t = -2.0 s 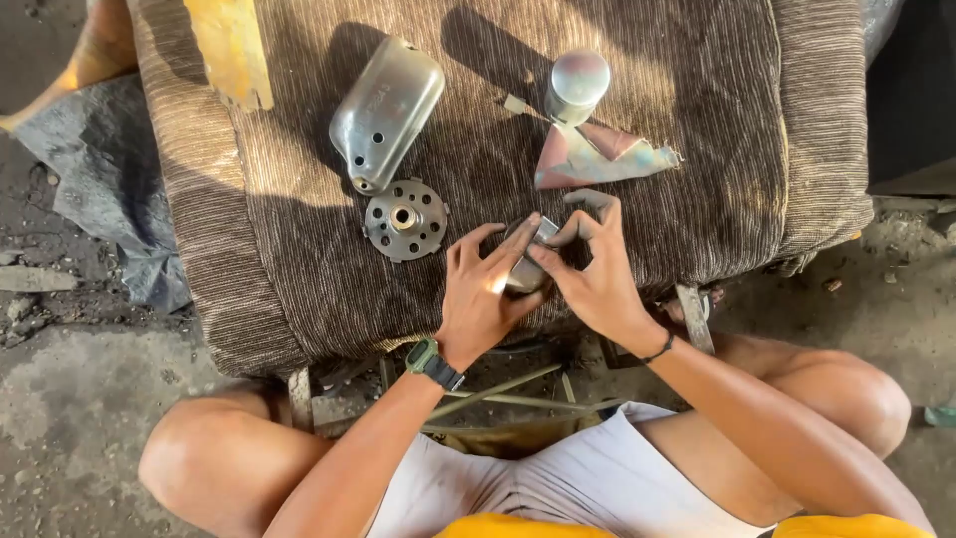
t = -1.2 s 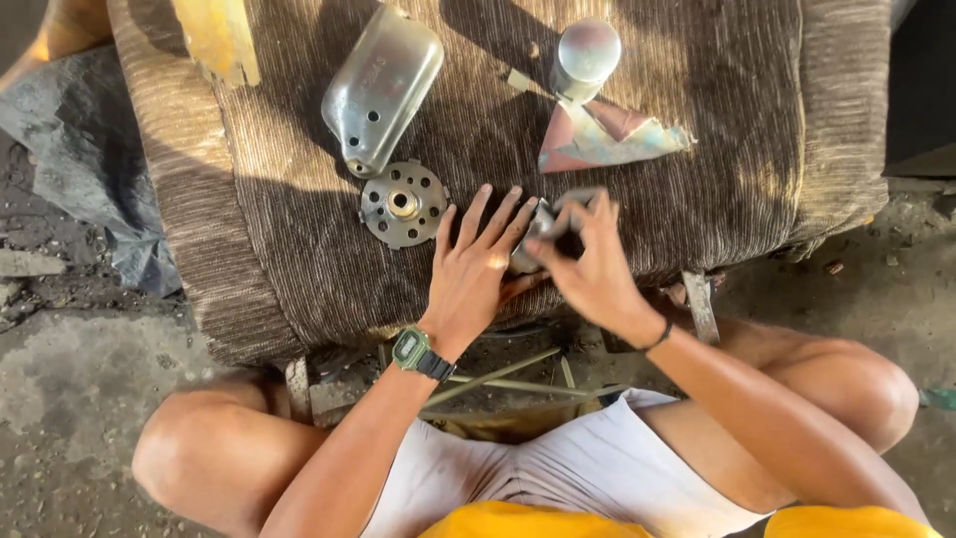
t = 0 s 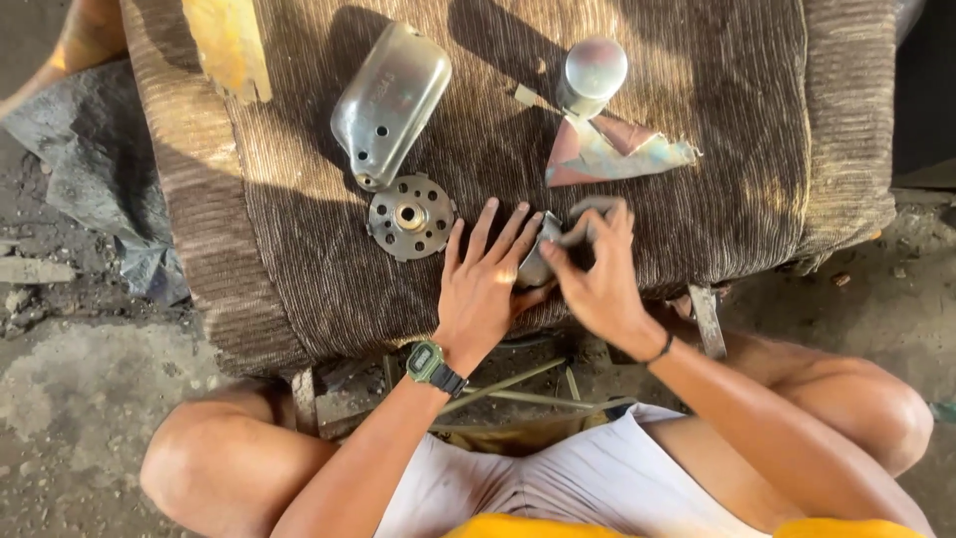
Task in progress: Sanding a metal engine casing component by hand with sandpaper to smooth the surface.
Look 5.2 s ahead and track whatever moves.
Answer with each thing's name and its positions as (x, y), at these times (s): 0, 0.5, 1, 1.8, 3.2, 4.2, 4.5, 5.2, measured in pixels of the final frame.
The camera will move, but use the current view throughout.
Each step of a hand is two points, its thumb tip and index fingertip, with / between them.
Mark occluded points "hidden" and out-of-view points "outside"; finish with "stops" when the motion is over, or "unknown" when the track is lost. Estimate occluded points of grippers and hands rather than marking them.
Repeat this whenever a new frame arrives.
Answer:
right hand: (539, 241)/(565, 247) (545, 237)/(567, 245) (551, 234)/(575, 240) (552, 252)/(580, 260) (546, 257)/(572, 268) (549, 258)/(571, 265) (555, 243)/(580, 250) (544, 260)/(569, 267)

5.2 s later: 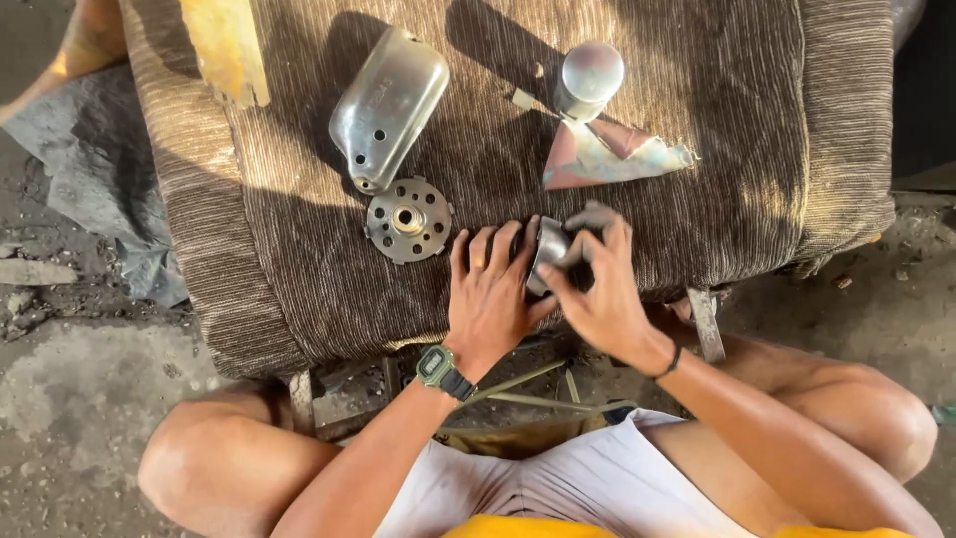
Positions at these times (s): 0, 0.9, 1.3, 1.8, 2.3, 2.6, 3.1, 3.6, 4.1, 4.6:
folded grey sandpaper: (587, 221) (586, 214) (588, 210) (583, 216) (586, 217) (592, 207) (592, 212) (590, 225) (577, 217) (563, 218)
left hand: (553, 294)/(533, 218) (538, 300)/(534, 226) (540, 300)/(535, 227) (538, 298)/(534, 228) (532, 304)/(542, 238) (531, 299)/(541, 226) (532, 300)/(542, 225) (536, 296)/(547, 230) (548, 295)/(546, 235) (548, 294)/(547, 242)
right hand: (538, 266)/(562, 272) (538, 257)/(562, 263) (540, 254)/(565, 258) (533, 261)/(558, 267) (536, 264)/(560, 265) (546, 247)/(571, 251) (541, 254)/(563, 260) (559, 248)/(575, 245) (534, 251)/(552, 245) (534, 245)/(540, 240)

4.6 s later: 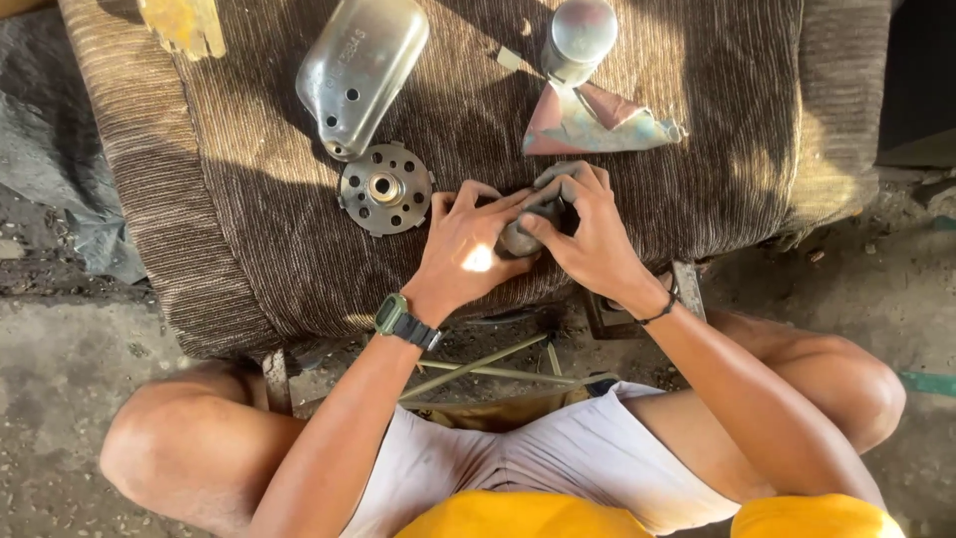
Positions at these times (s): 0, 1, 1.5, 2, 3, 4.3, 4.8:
left hand: (537, 263)/(536, 207) (529, 261)/(529, 220) (526, 259)/(530, 211) (530, 258)/(529, 214) (536, 260)/(531, 213) (536, 260)/(528, 219) (535, 265)/(524, 226)
right hand: (523, 210)/(530, 205) (526, 224)/(533, 217) (516, 219)/(531, 215) (510, 212)/(530, 214) (523, 229)/(542, 221) (509, 227)/(530, 208) (495, 237)/(527, 206)

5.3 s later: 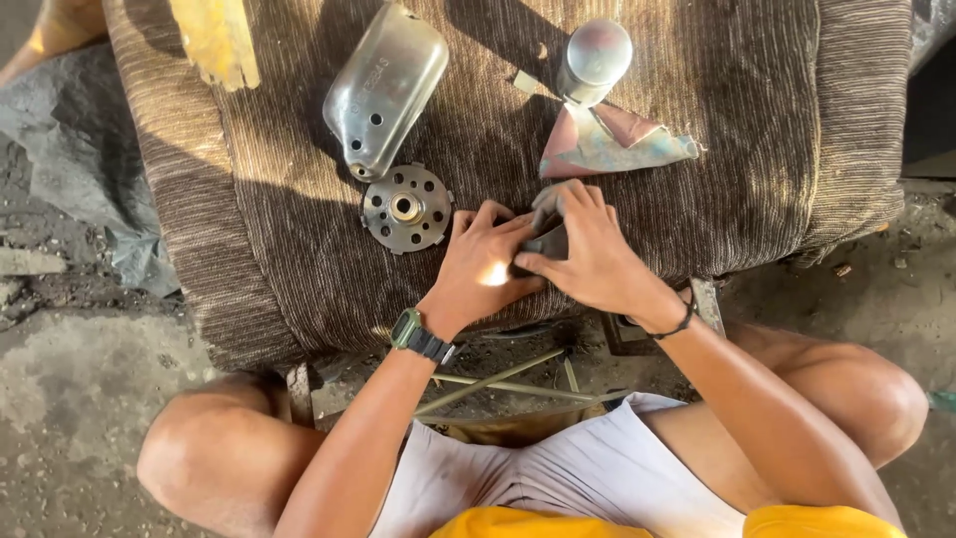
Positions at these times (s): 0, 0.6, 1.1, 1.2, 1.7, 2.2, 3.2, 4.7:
folded grey sandpaper: (548, 202) (570, 192) (574, 192) (563, 197) (568, 197) (569, 194) (587, 190) (597, 206)
left hand: (542, 279)/(539, 242) (541, 280)/(543, 236) (541, 280)/(543, 234) (540, 278)/(542, 239) (538, 280)/(536, 249) (538, 282)/(538, 244) (544, 279)/(540, 248) (548, 279)/(544, 220)
right hand: (507, 259)/(536, 228) (525, 239)/(560, 211) (527, 234)/(566, 206) (519, 239)/(551, 217) (521, 241)/(557, 217) (527, 233)/(561, 215) (542, 227)/(563, 222) (545, 231)/(571, 235)

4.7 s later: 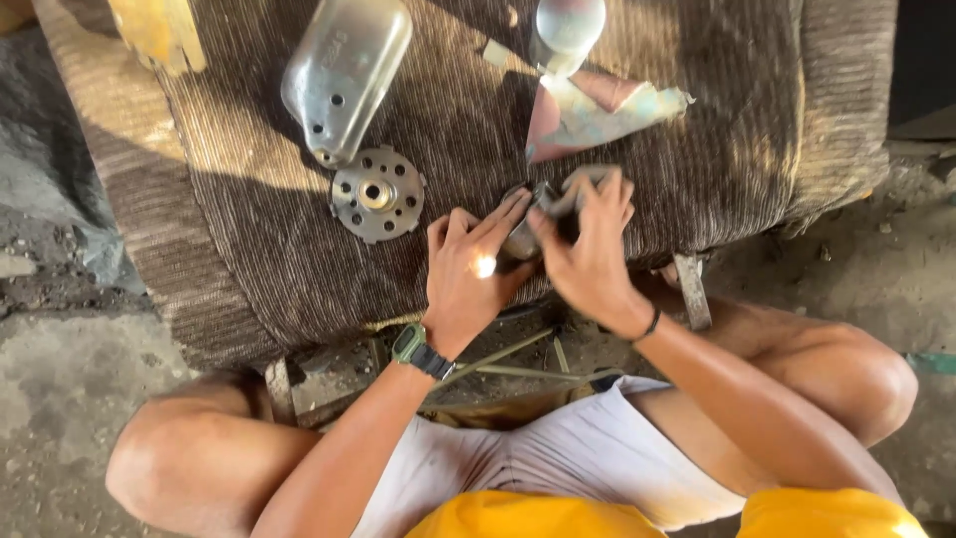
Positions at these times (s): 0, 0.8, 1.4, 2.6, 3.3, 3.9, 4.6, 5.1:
left hand: (533, 261)/(527, 199) (526, 256)/(524, 195) (531, 259)/(524, 197) (524, 256)/(523, 185) stops
right hand: (527, 211)/(555, 214) (520, 228)/(549, 232) (536, 202)/(558, 209) (519, 229)/(544, 230) (517, 228)/(541, 232) (518, 221)/(541, 228) (517, 228)/(540, 236) (517, 227)/(537, 235)

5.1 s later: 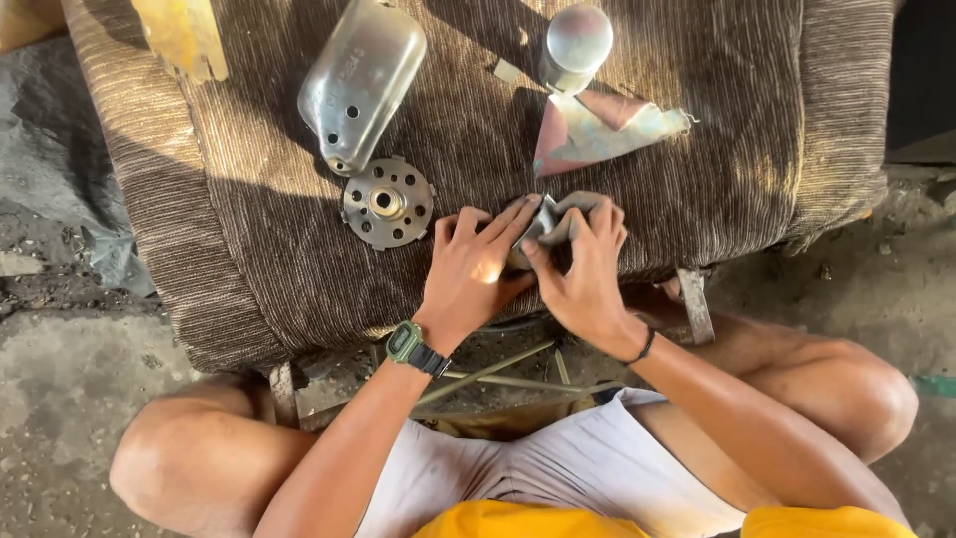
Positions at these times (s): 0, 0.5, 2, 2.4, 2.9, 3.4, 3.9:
folded grey sandpaper: (575, 208) (577, 204) (576, 205) (589, 189) (591, 189) (592, 183) (588, 195)
right hand: (525, 240)/(544, 248) (522, 242)/(550, 246) (521, 246)/(547, 252) (532, 223)/(557, 233) (534, 225)/(563, 235) (535, 220)/(565, 225) (530, 235)/(558, 242)

